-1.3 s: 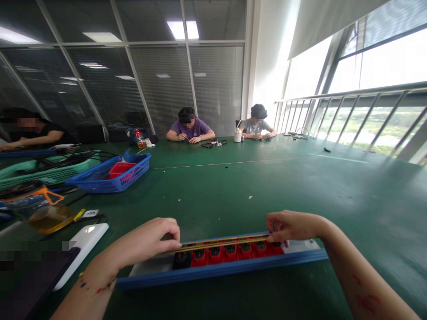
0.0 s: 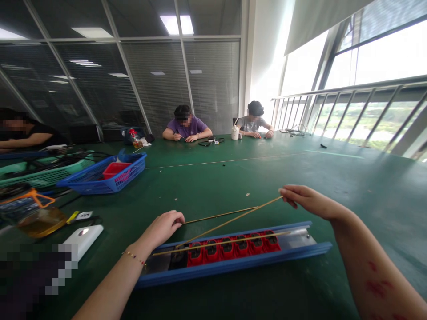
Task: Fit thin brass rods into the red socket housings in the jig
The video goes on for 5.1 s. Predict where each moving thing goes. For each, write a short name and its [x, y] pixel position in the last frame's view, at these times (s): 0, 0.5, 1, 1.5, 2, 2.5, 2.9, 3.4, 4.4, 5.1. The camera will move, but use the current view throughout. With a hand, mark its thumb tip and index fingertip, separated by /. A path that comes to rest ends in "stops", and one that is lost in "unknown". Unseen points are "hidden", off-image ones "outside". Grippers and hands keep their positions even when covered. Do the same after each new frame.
thin brass rod: [219, 215] [223, 214] [222, 217] [222, 217] [222, 217] [219, 219] [220, 220] [219, 219] [221, 239] [221, 240]
thin brass rod: [228, 222] [229, 211] [223, 214] [223, 214] [223, 214] [219, 217] [220, 220] [219, 219] [221, 241] [221, 242]
thin brass rod: [220, 244] [220, 244] [220, 244] [217, 243] [235, 208] [222, 216] [220, 219] [219, 219] [221, 242] [221, 246]
left hand: [181, 223]/[184, 225] [187, 221]/[184, 226] [184, 224]/[183, 226] [183, 225]/[184, 227] [184, 223]/[183, 227] [186, 226]/[184, 226] [183, 226]/[185, 228] [179, 225]/[181, 227] [177, 246]/[173, 249] [178, 251]/[173, 253]
right hand: [282, 193]/[286, 204] [270, 197]/[272, 205] [262, 207]/[256, 204] [269, 231]/[277, 233] [280, 199]/[284, 209] [257, 211]/[252, 212] [258, 214]/[252, 213] [261, 217]/[257, 216] [270, 236]/[273, 234] [270, 242]/[273, 233]

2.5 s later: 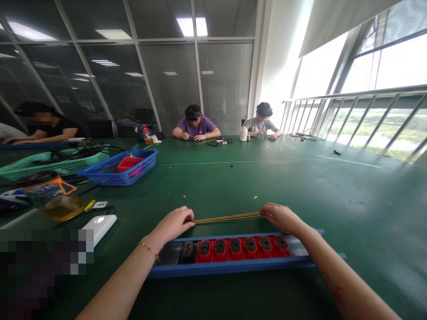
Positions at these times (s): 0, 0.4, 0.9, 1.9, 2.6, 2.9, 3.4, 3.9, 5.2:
thin brass rod: [228, 219] [228, 220] [227, 219] [231, 238] [231, 239] [230, 238] [231, 235] [223, 198] [230, 218]
thin brass rod: [228, 217] [228, 220] [227, 219] [231, 240] [231, 242] [229, 242] [224, 243] [224, 243] [241, 219]
thin brass rod: [230, 216] [228, 219] [227, 219] [231, 242] [231, 245] [229, 245] stops
left hand: [194, 223]/[192, 223] [192, 223]/[193, 224] [188, 222]/[190, 223] [189, 241]/[184, 244] [189, 246]/[184, 248] [187, 243]/[180, 248] [191, 232]/[182, 239] [174, 199]/[172, 196] [192, 221]/[192, 223]
right hand: [266, 214]/[261, 215] [267, 217]/[261, 216] [269, 221]/[265, 220] [281, 240]/[284, 238] [281, 247]/[284, 238] [280, 245]/[283, 238] [280, 245]/[283, 238] [289, 243]/[289, 232] [286, 210]/[289, 221]

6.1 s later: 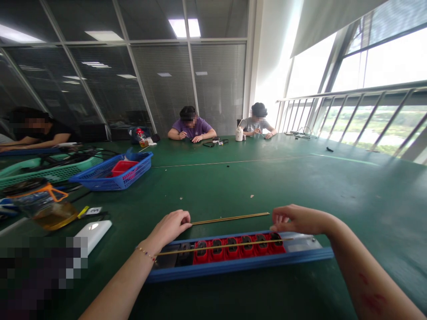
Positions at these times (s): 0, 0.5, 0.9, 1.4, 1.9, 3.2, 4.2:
thin brass rod: [228, 218] [228, 218] [228, 218] [228, 218] [228, 218] [224, 212] [229, 241]
thin brass rod: [230, 219] [230, 219] [230, 219] [230, 219] [230, 219] [224, 212] [229, 244]
thin brass rod: [224, 246] [223, 246] [241, 204] [244, 208] [233, 218] [224, 211] [229, 246]
left hand: [191, 224]/[189, 226] [191, 224]/[189, 226] [191, 224]/[189, 225] [191, 224]/[189, 226] [195, 226]/[189, 226] [184, 215]/[188, 213] [184, 245]/[181, 246]
right hand: [275, 229]/[276, 228] [276, 237]/[284, 241] [292, 194]/[299, 204] [285, 198]/[291, 208] [269, 214]/[271, 216] [270, 211]/[268, 210] [281, 241]/[279, 236]

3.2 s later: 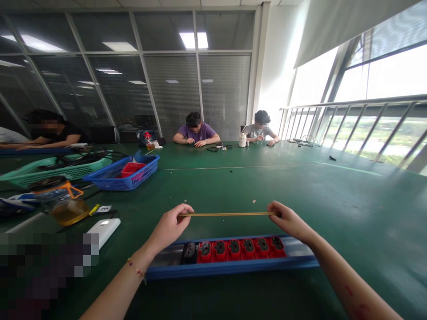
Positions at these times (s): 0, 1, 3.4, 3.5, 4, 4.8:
thin brass rod: [227, 214] [231, 242] [227, 222] stops
thin brass rod: [227, 214] [231, 245] [223, 245] [223, 243] [242, 225] [231, 224]
thin brass rod: [227, 214] [231, 246] [227, 247] stops
left hand: [190, 216]/[193, 214] [190, 243]/[186, 245] [193, 226]/[194, 228] stops
right hand: [271, 215]/[269, 215] [281, 244]/[279, 240] [273, 242]/[271, 245] [275, 240]/[273, 243] [284, 221]/[281, 224] [267, 222]/[265, 225]

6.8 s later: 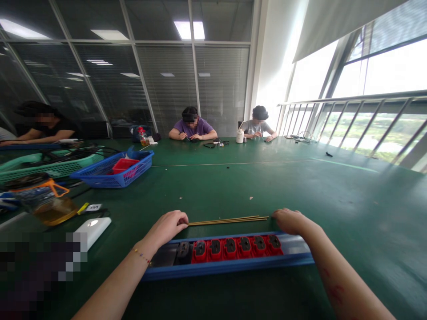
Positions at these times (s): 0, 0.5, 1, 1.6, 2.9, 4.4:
thin brass rod: [224, 220] [224, 220] [224, 220] [222, 220] [227, 241] [226, 239]
thin brass rod: [228, 222] [228, 222] [226, 222] [222, 222] [226, 245] [226, 244]
thin brass rod: [231, 220] [227, 221] [226, 221] [222, 221] [227, 244] [225, 247]
left hand: [187, 225]/[187, 226] [188, 225]/[188, 226] [188, 225]/[188, 227] [184, 224]/[185, 226] [183, 246]/[180, 244] [183, 247]/[178, 252]
right hand: [278, 221]/[271, 221] [270, 224]/[261, 222] [268, 224]/[261, 225] [256, 224]/[251, 219] [275, 239]/[281, 240] [276, 240]/[278, 236]

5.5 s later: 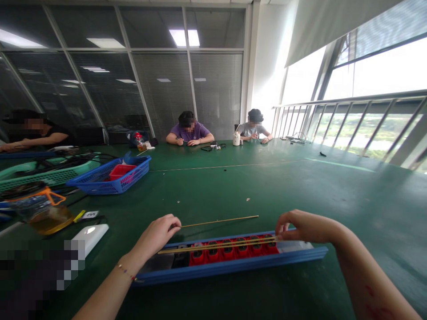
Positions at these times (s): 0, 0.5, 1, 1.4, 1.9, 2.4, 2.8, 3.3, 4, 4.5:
thin brass rod: [220, 244] [225, 238] [236, 218] [224, 229] stops
thin brass rod: [222, 247] [222, 247] [222, 247] [222, 247] [222, 247] [222, 247] [220, 247] [241, 220] [222, 225] [225, 224]
right hand: [281, 236]/[276, 236] [277, 228]/[279, 232] [283, 204]/[286, 212] [265, 222]/[269, 224] [260, 220]/[262, 221] [265, 219]/[268, 222] [277, 243]/[278, 242] [289, 214]/[288, 220] [260, 219]/[258, 220] [269, 222]/[265, 223]

